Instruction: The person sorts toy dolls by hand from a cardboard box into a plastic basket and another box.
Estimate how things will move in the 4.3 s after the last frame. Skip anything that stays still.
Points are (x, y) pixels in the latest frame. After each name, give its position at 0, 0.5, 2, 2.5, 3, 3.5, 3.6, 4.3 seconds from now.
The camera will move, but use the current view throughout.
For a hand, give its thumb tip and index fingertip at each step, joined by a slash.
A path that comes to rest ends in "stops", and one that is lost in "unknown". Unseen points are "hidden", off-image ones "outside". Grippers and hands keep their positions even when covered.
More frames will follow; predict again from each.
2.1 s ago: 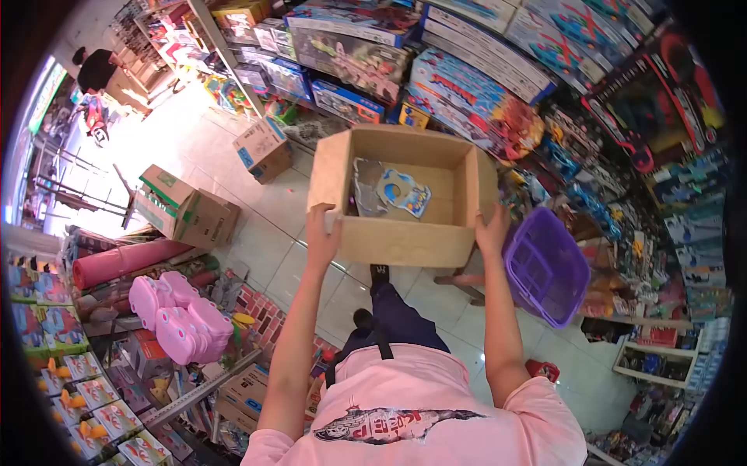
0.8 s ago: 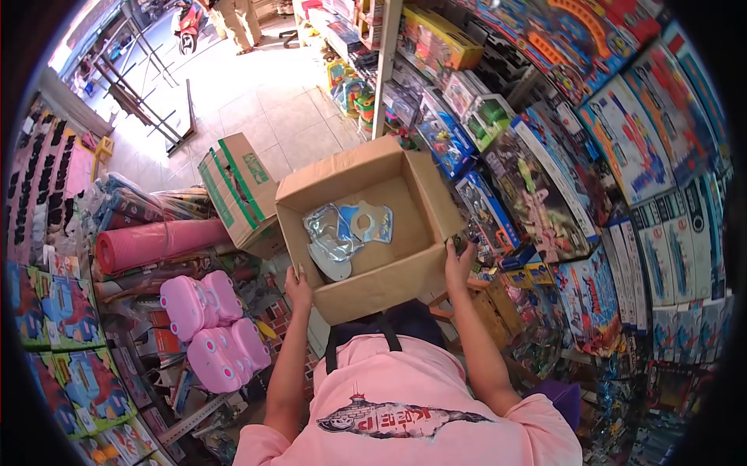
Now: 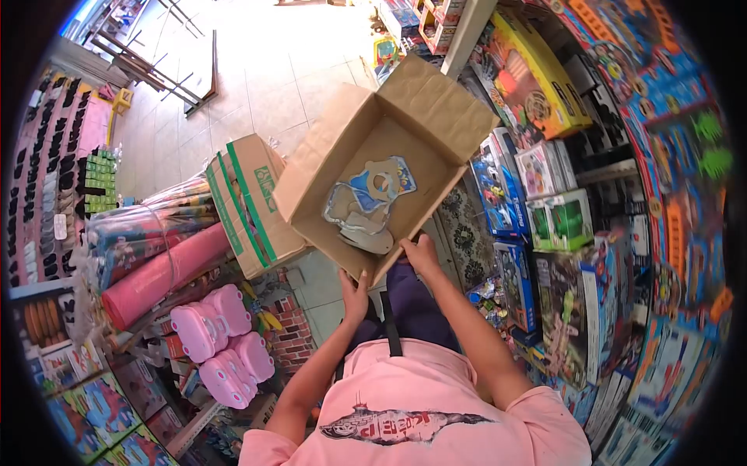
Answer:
plain open cardboard box: (379, 177) (381, 190) (406, 185) (415, 189) stops
large cardboard box with green tape: (254, 205) (254, 205) (254, 205) (255, 204) (265, 208) (352, 285) (388, 319) (469, 447)
left hand: (364, 270)/(352, 262) (347, 226)/(318, 216) (235, 276)/(245, 278) (232, 221)/(236, 225) (229, 218)/(231, 228) (280, 280)/(274, 280) (317, 311)/(304, 311) (459, 442)/(474, 432)
right hand: (398, 236)/(401, 236) (427, 202)/(425, 199) (336, 210)/(341, 204) (266, 209)/(289, 198) (277, 216)/(294, 199) (386, 349)/(403, 327) (419, 388)/(437, 368) outside

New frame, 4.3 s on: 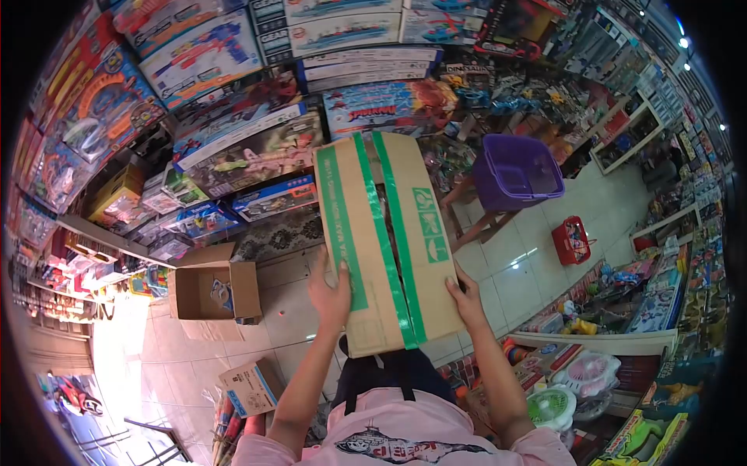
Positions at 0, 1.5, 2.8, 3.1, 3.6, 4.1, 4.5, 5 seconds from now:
large cardboard box with green tape: (389, 242) (406, 190) (432, 207) (429, 209) (406, 199) (407, 201) (408, 210) (407, 190)
left hand: (340, 266)/(325, 249) (343, 184)/(316, 172) (365, 258)/(351, 261) (395, 287)/(370, 260) (372, 265)/(356, 224) (365, 266)/(365, 247) (368, 269)/(368, 257) (332, 163)/(317, 136)
right hand: (448, 278)/(450, 260) (462, 162)/(459, 140) (520, 189)/(504, 175) (532, 240)/(510, 216) (478, 233)/(485, 189) (487, 227)/(484, 204) (495, 220)/(492, 202) (455, 137)/(474, 109)

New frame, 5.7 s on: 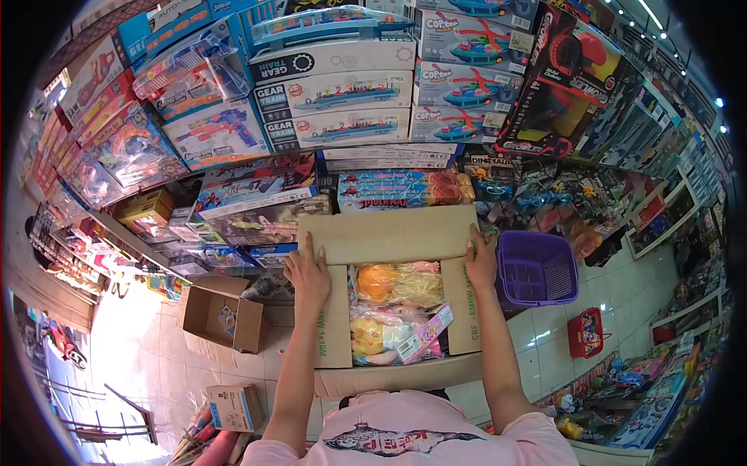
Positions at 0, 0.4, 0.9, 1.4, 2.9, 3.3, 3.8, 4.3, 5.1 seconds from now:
large cardboard box with green tape: (397, 308) (401, 325) (401, 316) (397, 296) (397, 278) (388, 271) (397, 268) (390, 270) (382, 274)
left hand: (321, 256)/(307, 236) (332, 271)/(325, 268) (333, 258)/(327, 259) (328, 230)/(323, 234) (324, 282)/(316, 262) (290, 303)/(270, 280) (301, 319)/(299, 304) (304, 320)/(299, 303) (484, 296)/(480, 280)
right hand: (468, 241)/(478, 224) (460, 275)/(472, 265) (460, 263)/(470, 256) (449, 225)/(459, 220) (353, 290)/(354, 282) (302, 315)/(293, 288) (301, 310)/(301, 289) (329, 308)/(314, 292) (487, 290)/(488, 266)

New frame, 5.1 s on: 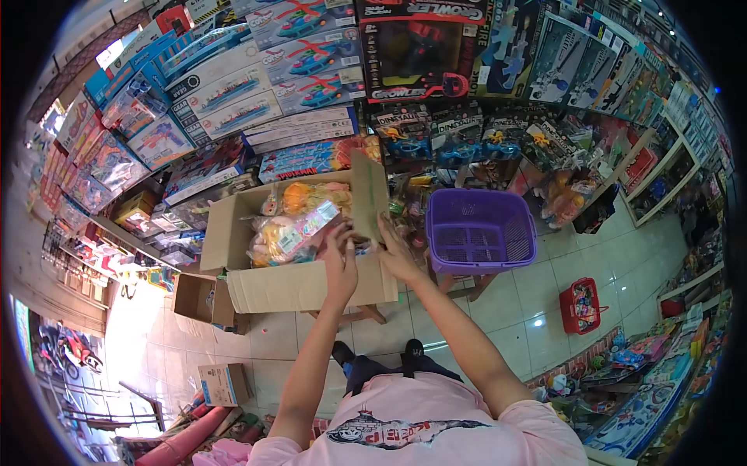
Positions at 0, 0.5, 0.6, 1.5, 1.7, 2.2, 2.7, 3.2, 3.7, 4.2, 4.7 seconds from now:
bagged doll in yellow dress with pink header card: (289, 236) (289, 236) (289, 236) (289, 236) (292, 235) (300, 235) (253, 278) (232, 315) (252, 296) (349, 292) (410, 285)
bagged doll in pink floral dress: (271, 224) (271, 224) (271, 224) (271, 224) (271, 224) (271, 224) (271, 224) (294, 223) (326, 191) (524, 275) (550, 284)
left hand: (358, 246)/(355, 230) (399, 247)/(391, 229) (399, 250)/(394, 235) (347, 261)/(341, 239) (291, 249)/(268, 223) (272, 255)/(260, 237) (233, 292)/(247, 269) (222, 327)/(223, 312) (240, 308)/(242, 292) (325, 292)/(343, 282) (412, 291)/(404, 272)
right hand: (372, 242)/(377, 218) (440, 242)/(446, 223) (426, 247)/(432, 228) (371, 245)/(372, 229) (340, 258)/(352, 242) (300, 218)/(329, 199) (223, 246)/(237, 218) (296, 238)/(298, 211) (314, 236)/(327, 221) (505, 320)/(521, 291) (546, 309)/(553, 289)

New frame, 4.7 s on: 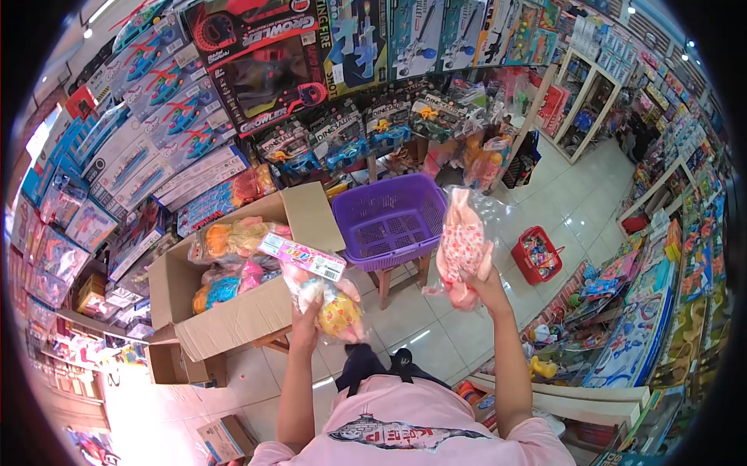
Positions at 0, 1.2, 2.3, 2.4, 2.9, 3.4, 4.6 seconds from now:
bagged doll in yellow dress with pink header card: (322, 292) (292, 220) (388, 219) (378, 215) (388, 243) stops
bagged doll in pink floral dress: (466, 248) (391, 245) (397, 253) stops
left hand: (319, 297)/(311, 282) (285, 219)/(276, 219) (387, 223)/(383, 225) (388, 226)/(378, 225) (384, 240)/(379, 236) (363, 293)/(353, 284) (301, 399)/(304, 400)
right hand: (464, 275)/(469, 252) (401, 249)/(388, 239) (405, 221)/(394, 209) (403, 222)/(391, 208) (406, 247)/(391, 231) (397, 272)/(392, 270) (343, 317)/(339, 310)

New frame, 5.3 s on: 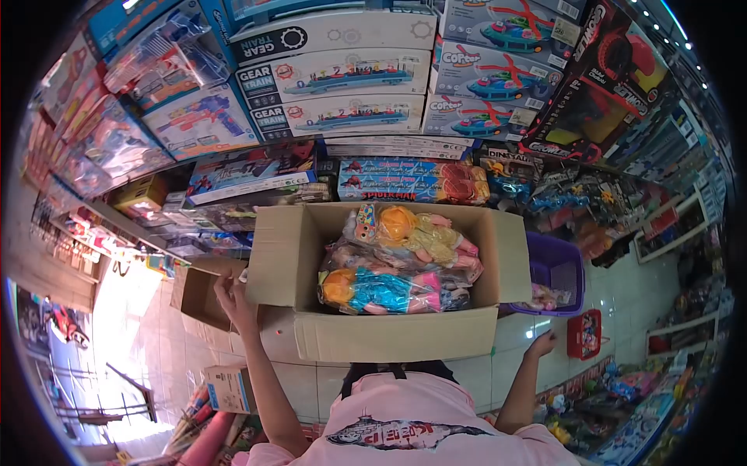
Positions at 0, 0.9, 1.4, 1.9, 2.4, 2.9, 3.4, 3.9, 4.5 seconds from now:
bagged doll in turquoise dress: (379, 291) (366, 292) (334, 257) (294, 268) (298, 278) (340, 289) (485, 323) (534, 310) (504, 248)
large bagged blonde dolls in gold and pale blue dresses: (418, 236) (418, 236) (418, 236) (418, 236) (420, 234) (482, 224) (610, 319) (614, 326) (584, 241)
left hand: (235, 282)/(228, 274) (348, 304)/(348, 276) (317, 261)/(317, 249) (285, 266)/(288, 252) (280, 277)/(287, 263) (327, 291)/(328, 271) (478, 329)/(473, 305) (535, 313)/(528, 295) (495, 251)/(488, 240)
right hand: (552, 331)/(552, 332) (376, 307)/(383, 268) (359, 268)/(368, 265) (324, 271)/(328, 273) (416, 256)/(438, 219) (486, 255)/(498, 248) (624, 342)/(618, 331) (624, 344)/(619, 337) (604, 264)/(610, 242)

